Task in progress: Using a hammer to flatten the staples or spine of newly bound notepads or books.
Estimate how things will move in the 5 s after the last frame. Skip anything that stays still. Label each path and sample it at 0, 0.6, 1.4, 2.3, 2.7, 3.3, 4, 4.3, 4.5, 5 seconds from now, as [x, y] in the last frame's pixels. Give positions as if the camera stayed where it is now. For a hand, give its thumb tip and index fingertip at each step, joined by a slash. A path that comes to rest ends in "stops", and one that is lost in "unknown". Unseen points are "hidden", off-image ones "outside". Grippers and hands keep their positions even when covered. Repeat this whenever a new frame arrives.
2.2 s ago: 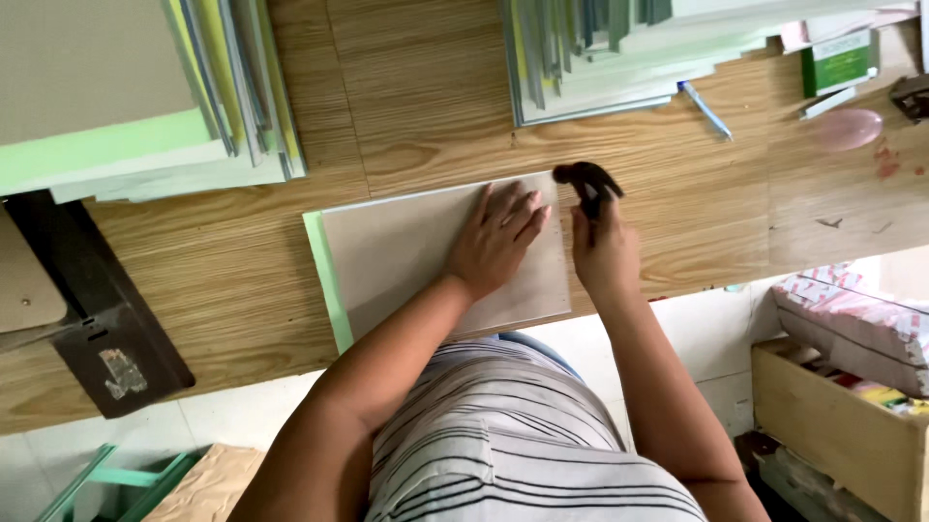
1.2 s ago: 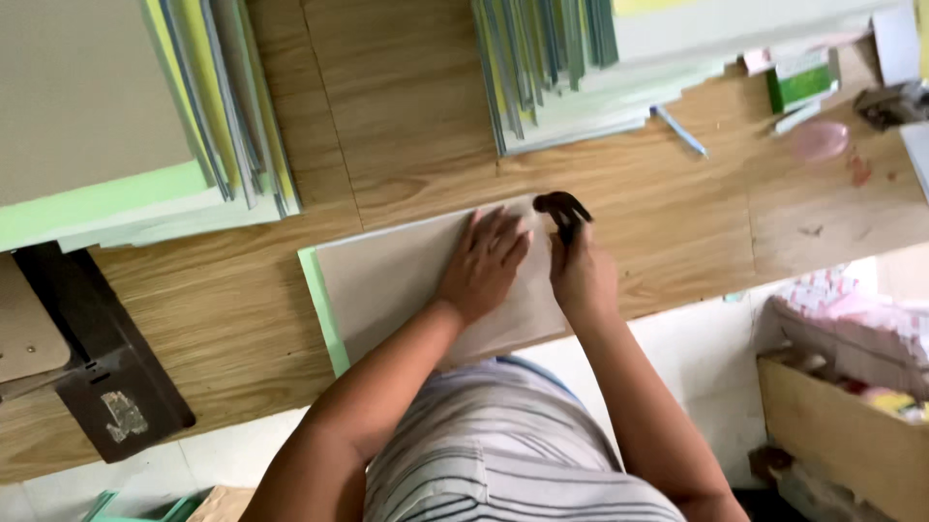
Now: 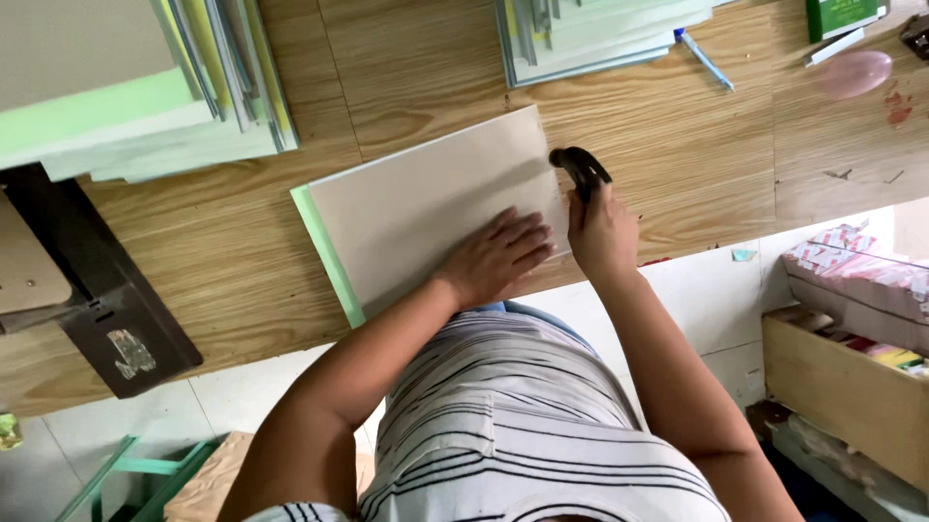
black claw hammer: [584, 174] [589, 162] [584, 170] [577, 190] [598, 198] [615, 198] [591, 233] [590, 238] [609, 236] [607, 247]
yellow notepad with cardboard back: [433, 213] [435, 211] [436, 208] [439, 204] [446, 206] [452, 200] [448, 207] stops
right hand: [574, 193]/[594, 191] [569, 186]/[593, 179] [571, 187]/[588, 186] [569, 211]/[589, 207] [583, 219]/[602, 218] [589, 205]/[603, 218] [576, 244]/[595, 245] [580, 252]/[598, 252] [583, 244]/[601, 252] [590, 268]/[602, 279]

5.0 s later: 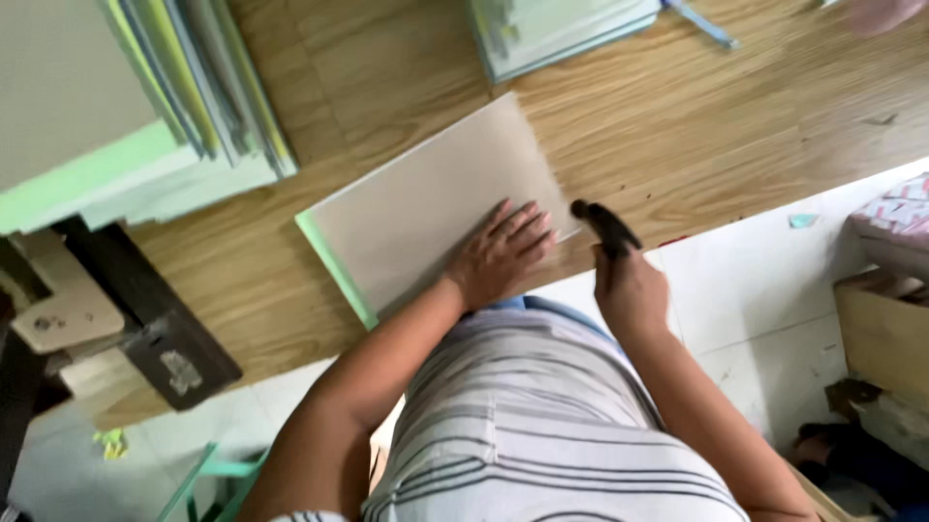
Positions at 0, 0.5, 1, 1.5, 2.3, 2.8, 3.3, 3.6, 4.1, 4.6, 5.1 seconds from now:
black claw hammer: [610, 232] [615, 226] [605, 224] [659, 224] [734, 241] [717, 208] [700, 176] [713, 201] [651, 172] [660, 123] [679, 110]
yellow notepad with cardboard back: [440, 212] [437, 209] [443, 211] [445, 249] outside outside outside outside hidden hidden hidden
yellow notepad with cardboard back: [64, 87] [64, 87] [64, 87] [64, 87] [64, 87] [64, 87] outside [202, 129] [480, 215] [501, 192] [509, 179]
left hand: [537, 265]/[552, 236] [538, 260]/[550, 244] [545, 263]/[550, 242] [516, 300]/[530, 275] outside outside outside [346, 148]/[316, 95] [552, 289]/[538, 237] [612, 211]/[622, 161] [615, 195]/[631, 149]
right hand: [592, 256]/[609, 266] [587, 235]/[604, 249] [582, 244]/[604, 246] [636, 244]/[660, 250] [707, 262]/[712, 268] unknown

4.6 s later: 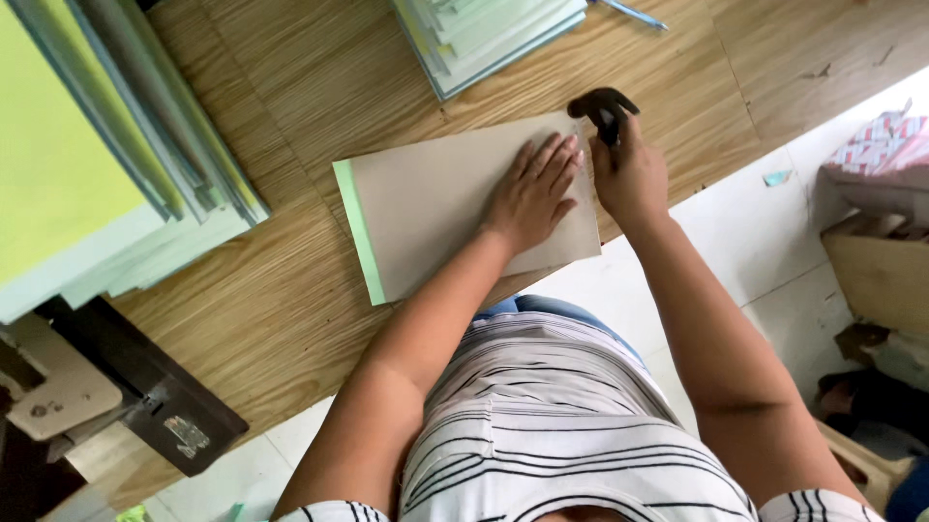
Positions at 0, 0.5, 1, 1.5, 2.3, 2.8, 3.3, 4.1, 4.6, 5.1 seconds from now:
black claw hammer: [605, 116] [620, 101] [612, 115] [609, 126] [599, 127] [604, 152] [612, 162] [624, 142] [609, 174] [609, 182]
left hand: [577, 207]/[578, 158] [577, 191]/[583, 145] [577, 194]/[580, 149] [580, 199]/[573, 161] [567, 252]/[573, 215] [570, 253]/[579, 226] stops
right hand: [594, 142]/[615, 127] [605, 130]/[620, 106] [594, 142]/[612, 136] [601, 150]/[620, 148] [591, 159]/[609, 156] [597, 179]/[617, 172] [605, 183]/[625, 174] [601, 172]/[624, 169] [596, 198]/[619, 194] [601, 199]/[621, 200]

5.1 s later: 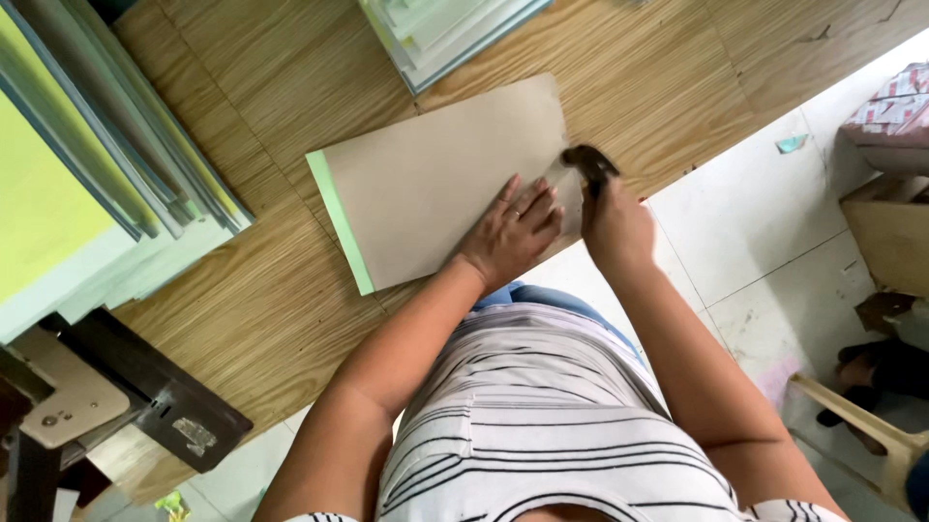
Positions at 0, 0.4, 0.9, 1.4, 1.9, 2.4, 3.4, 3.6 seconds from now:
black claw hammer: [592, 168] [597, 160] [604, 163] [603, 202] [619, 202] [608, 193] [617, 199] [643, 202]
yellow notepad with cardboard back: [449, 184] [451, 177] [448, 183] [449, 180] [453, 180] [451, 179] [450, 185] [450, 204]
left hand: [555, 240]/[558, 217] [555, 234]/[562, 209] [552, 238]/[557, 211] [537, 239]/[564, 218] [531, 255]/[567, 220] [532, 245]/[567, 217] [538, 252]/[566, 220] [538, 281]/[548, 219]
right hand: [584, 187]/[606, 186] [589, 178]/[605, 187] [589, 185]/[608, 190] [593, 221]/[610, 222] [595, 219]/[609, 223] [597, 217]/[601, 208] [605, 229]/[621, 227] [625, 224]/[645, 228]

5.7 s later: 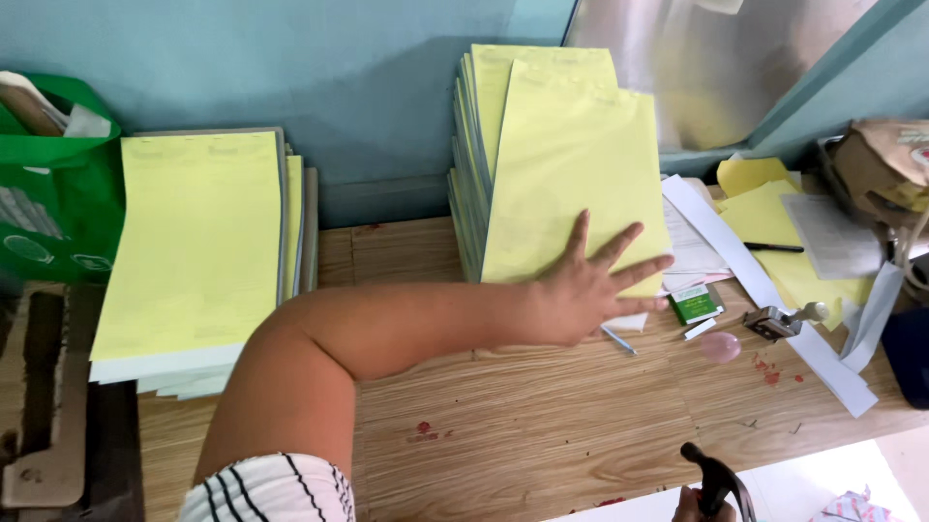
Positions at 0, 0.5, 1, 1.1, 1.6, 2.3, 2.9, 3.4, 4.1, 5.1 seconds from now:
black claw hammer: hidden [703, 474] [597, 402] [559, 379] [462, 351] [499, 395] [513, 376] [541, 382] [568, 414] [537, 388]
yellow notepad with cardboard back: [578, 186] [568, 148] [574, 209] [574, 209] [574, 209] [574, 209] [574, 209] [574, 209] hidden hidden
yellow notepad with cardboard back: [192, 249] [192, 249] [192, 249] [196, 250] [209, 281] [203, 263] [180, 264] [77, 377] [436, 433] [421, 426]
left hand: [598, 336]/[662, 306] [645, 289]/[690, 223] unknown

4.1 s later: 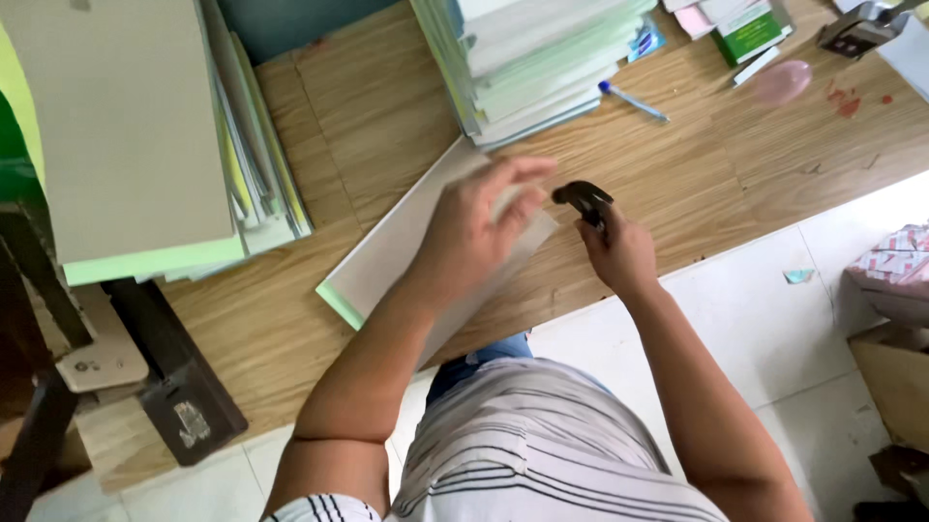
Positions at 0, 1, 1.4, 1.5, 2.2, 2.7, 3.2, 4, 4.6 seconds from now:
black claw hammer: [588, 204] [550, 186] [561, 202] [557, 183] [562, 184] [563, 187] [590, 203] [560, 190] [572, 220]
yellow notepad with cardboard back: [433, 254] [433, 252] [444, 270] [455, 273] [462, 273] stops
left hand: [515, 189]/[530, 162] [470, 189]/[462, 163] [506, 242]/[517, 217] [518, 250]/[530, 223] [527, 253]/[537, 224] [530, 253]/[542, 223] [529, 254]/[541, 225] [530, 251]/[535, 224] [542, 262]/[534, 220]
right hand: [584, 218]/[600, 206] [549, 206]/[566, 193] [556, 225]/[572, 211] [552, 207]/[568, 195] [554, 204]/[572, 193] [555, 203]/[576, 197] [569, 217]/[591, 217] [556, 207]/[576, 206] [559, 230]/[576, 227]

